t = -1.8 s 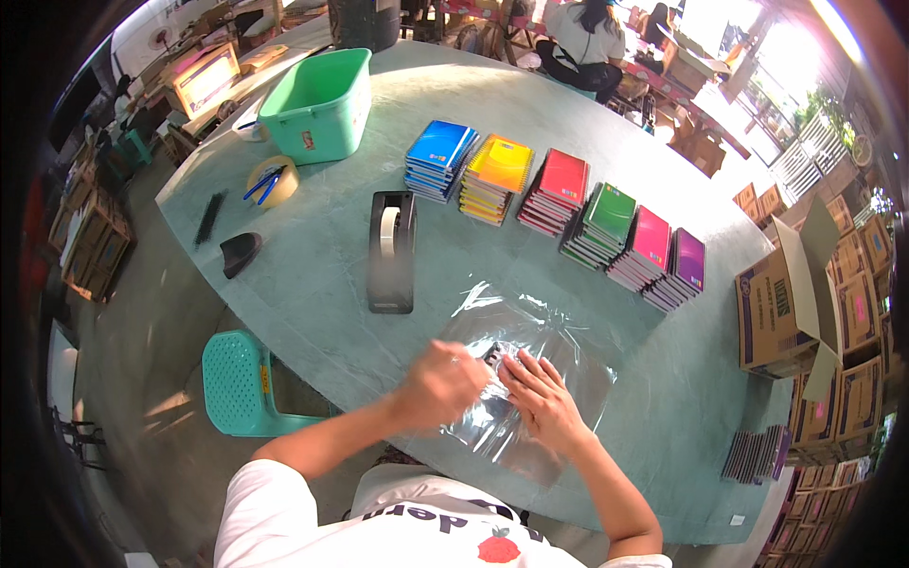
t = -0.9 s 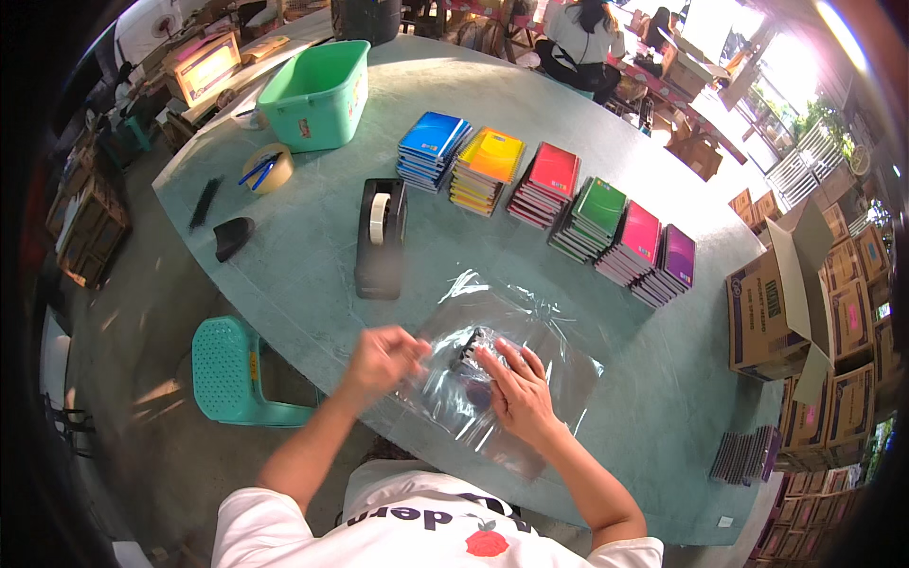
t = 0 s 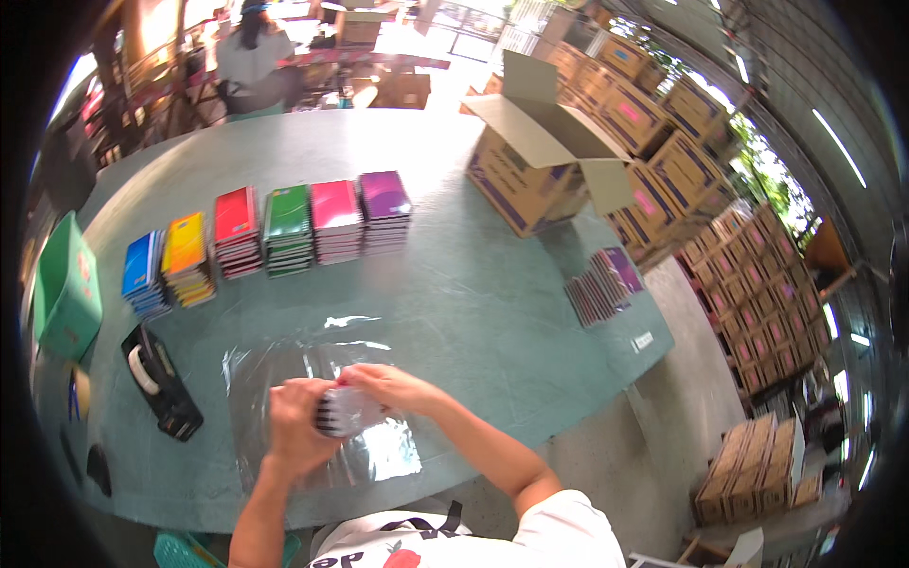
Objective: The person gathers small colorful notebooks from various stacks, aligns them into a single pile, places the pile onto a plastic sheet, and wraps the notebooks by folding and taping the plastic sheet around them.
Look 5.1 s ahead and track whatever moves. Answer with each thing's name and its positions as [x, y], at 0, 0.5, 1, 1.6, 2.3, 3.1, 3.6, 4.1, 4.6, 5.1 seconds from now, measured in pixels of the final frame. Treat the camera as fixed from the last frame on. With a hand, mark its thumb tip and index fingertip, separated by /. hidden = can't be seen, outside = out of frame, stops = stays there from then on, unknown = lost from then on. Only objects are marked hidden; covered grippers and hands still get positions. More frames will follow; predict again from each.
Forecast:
plastic-wrapped notebook bundle: [345, 409] [526, 335] [628, 266] stops
stack of assorted colorful notebooks: hidden hidden hidden hidden [147, 267] [259, 348] [289, 339] [285, 347] [284, 339] [290, 336]
left hand: [350, 435]/[335, 383] [476, 474]/[487, 460] [456, 452]/[460, 440] [202, 301]/[200, 291] [175, 277]/[174, 273] [182, 270]/[187, 252] [242, 241]/[237, 230] [256, 251]/[244, 226] [233, 237]/[233, 228] [249, 292]/[231, 281]
right hand: [348, 373]/[343, 382] [523, 369]/[548, 327] [619, 294]/[645, 265] [529, 248]/[535, 226] [251, 353]/[233, 342] [256, 334]/[262, 338] [299, 334]/[290, 331] [297, 336]/[291, 337] [294, 326]/[285, 331] [301, 330]/[292, 330]

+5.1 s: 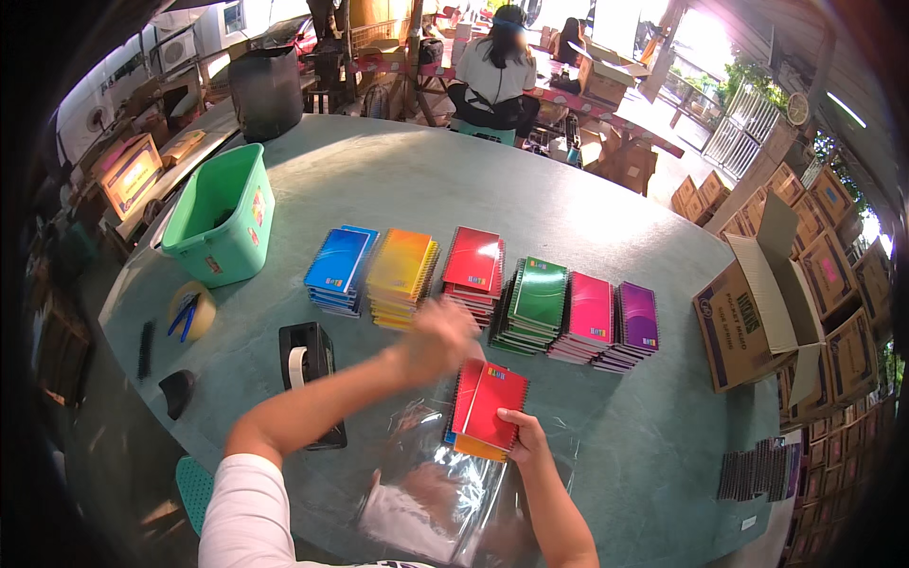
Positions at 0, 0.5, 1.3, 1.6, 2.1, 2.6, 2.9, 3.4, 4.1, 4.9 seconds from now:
stack of assorted colorful notebooks: [486, 409] [473, 403] [586, 435] [587, 444] [587, 445] [599, 462] [600, 457] [560, 477] [466, 491] [472, 522]
left hand: [473, 359]/[454, 333] [421, 263]/[416, 243] [579, 424]/[586, 414] [572, 337]/[577, 324] [625, 342]/[630, 328] [628, 404]/[644, 402] [646, 342]/[643, 317] [526, 500]/[556, 490] [462, 526]/[449, 473] [452, 525]/[460, 492]
right hand: [503, 412]/[488, 401] [500, 400]/[480, 392] [611, 432]/[584, 423] [609, 452]/[592, 438] [615, 441]/[593, 434] [631, 453]/[604, 442] [628, 459]/[609, 451] [586, 462]/[553, 443] [468, 502]/[487, 462] [458, 534]/[490, 504]

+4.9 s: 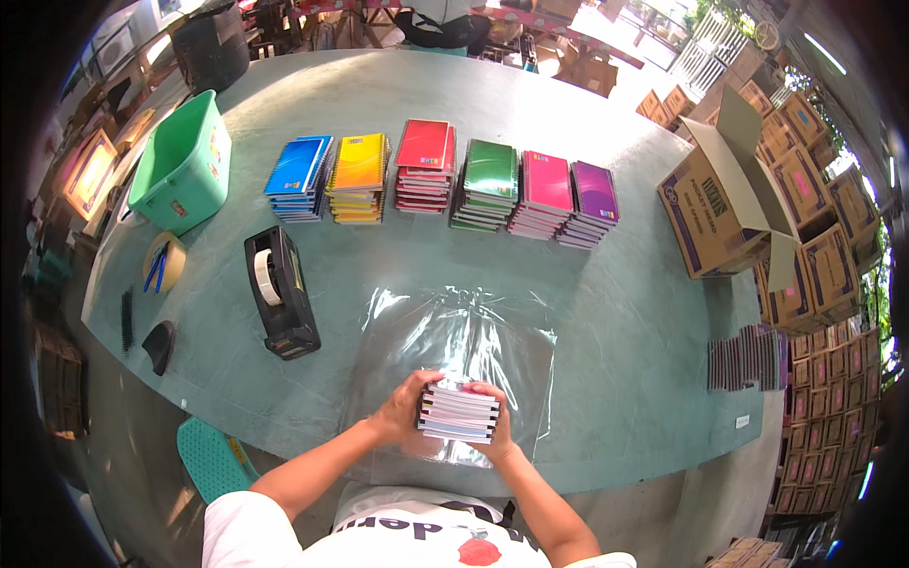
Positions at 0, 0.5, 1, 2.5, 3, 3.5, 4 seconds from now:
stack of assorted colorful notebooks: [459, 412] [470, 373] [463, 370] [458, 376] [456, 379] [451, 383] [449, 382]
left hand: [440, 419]/[442, 378] [452, 423]/[446, 364] [461, 410]/[452, 381] [447, 402]/[418, 370] [451, 340]/[441, 326] [435, 335]/[442, 325] [403, 390]/[400, 394]
right hand: [447, 429]/[474, 388] [458, 405]/[482, 367] [502, 382]/[516, 362] [498, 408]/[502, 406] [449, 402]/[453, 391] [442, 412]/[452, 368] [445, 417]/[453, 358]

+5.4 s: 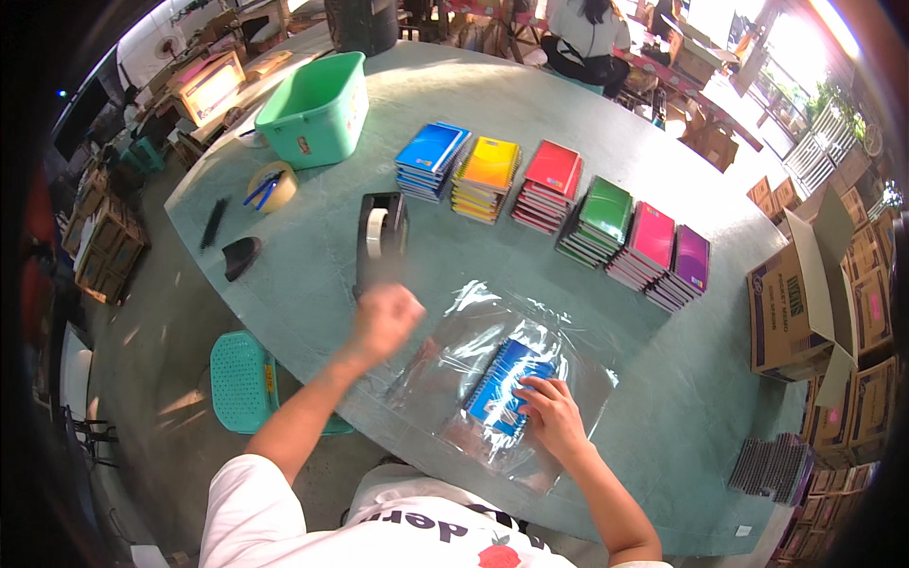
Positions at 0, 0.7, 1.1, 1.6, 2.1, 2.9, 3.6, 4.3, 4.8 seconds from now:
stack of assorted colorful notebooks: [508, 386] [500, 385] [499, 387] [531, 384] [515, 394] [522, 385] [520, 385] [530, 374] [519, 378]
clear plastic sheet: [507, 386] [500, 385] [499, 389] [531, 384] [515, 394] [522, 385] [519, 387] [530, 374] [519, 378]
left hand: [414, 311]/[404, 316] [356, 320]/[351, 321] [518, 383]/[501, 360] [499, 399]/[495, 349] [493, 417]/[502, 358] [492, 405]/[493, 365] [480, 407]/[499, 384] [513, 379]/[519, 353] [501, 395]/[508, 376]
right hand: [524, 409]/[515, 392] [506, 395]/[516, 367] [498, 400]/[532, 347] [520, 419]/[559, 379] [501, 419]/[553, 382] [509, 418]/[555, 404] [504, 422]/[518, 400] [525, 393]/[538, 362] [530, 401]/[527, 386]

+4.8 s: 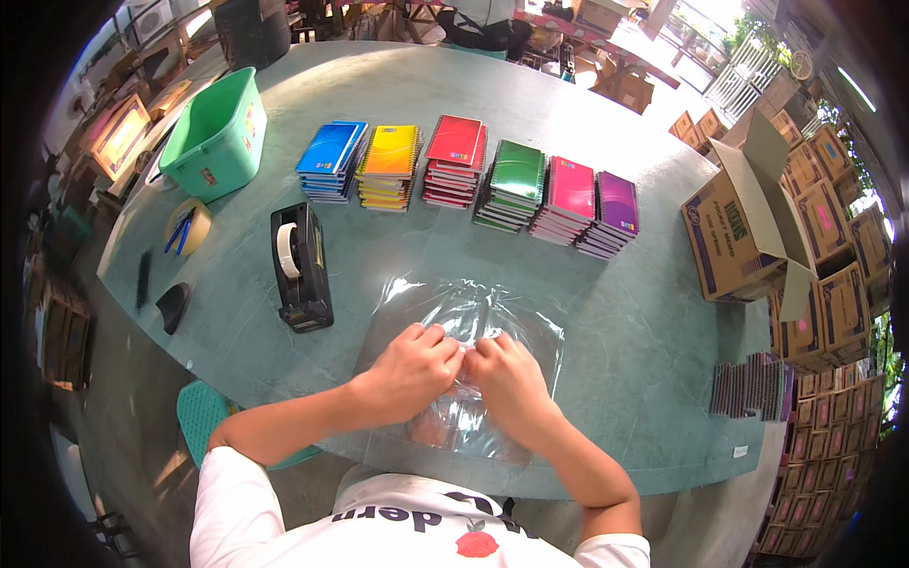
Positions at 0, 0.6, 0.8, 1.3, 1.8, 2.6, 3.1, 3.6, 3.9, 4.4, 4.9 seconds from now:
left hand: [450, 383]/[453, 363] [295, 279]/[297, 299] [300, 306]/[304, 319] [428, 382]/[433, 399] [453, 399]/[439, 406] [462, 381]/[451, 324] [442, 388]/[436, 368] [433, 450]/[439, 437] [428, 423]/[451, 416] [447, 378]/[447, 371] [445, 346]/[452, 324]
right hand: [482, 382]/[475, 368] [479, 403]/[471, 391] [471, 393]/[474, 388] [463, 390]/[468, 361] [458, 377]/[462, 329] [453, 382]/[481, 334] [558, 385]/[555, 356] [474, 400]/[473, 380] [475, 398]/[465, 375] [464, 401]/[455, 380] [465, 402]/[454, 382]

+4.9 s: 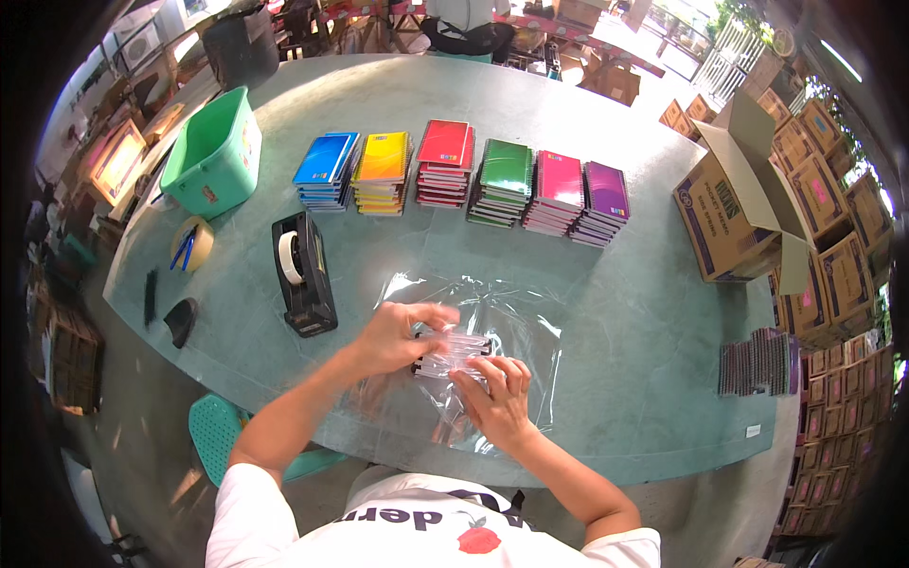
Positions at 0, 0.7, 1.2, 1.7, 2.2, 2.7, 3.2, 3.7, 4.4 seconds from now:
stack of assorted colorful notebooks: [453, 356] [451, 352] [463, 346] [453, 362] [446, 352] [446, 354] [446, 356] [471, 354] [708, 387]
clear plastic sheet: [453, 356] [451, 352] [463, 346] [453, 362] [446, 352] [446, 354] [446, 356] [471, 354] [708, 387]
left hand: [448, 334]/[453, 313] [452, 371]/[438, 316] [456, 358]/[461, 334] [449, 397]/[449, 385] [312, 298]/[309, 301] [304, 339]/[300, 346] [456, 370]/[445, 380] [470, 378]/[474, 327] outside
right hand: [470, 392]/[459, 372] [460, 373]/[464, 360] [470, 361]/[475, 338] [484, 372]/[463, 356] [470, 375]/[444, 358] [469, 370]/[444, 343] [469, 380]/[444, 342] [485, 338]/[492, 336] [673, 409]/[712, 386]

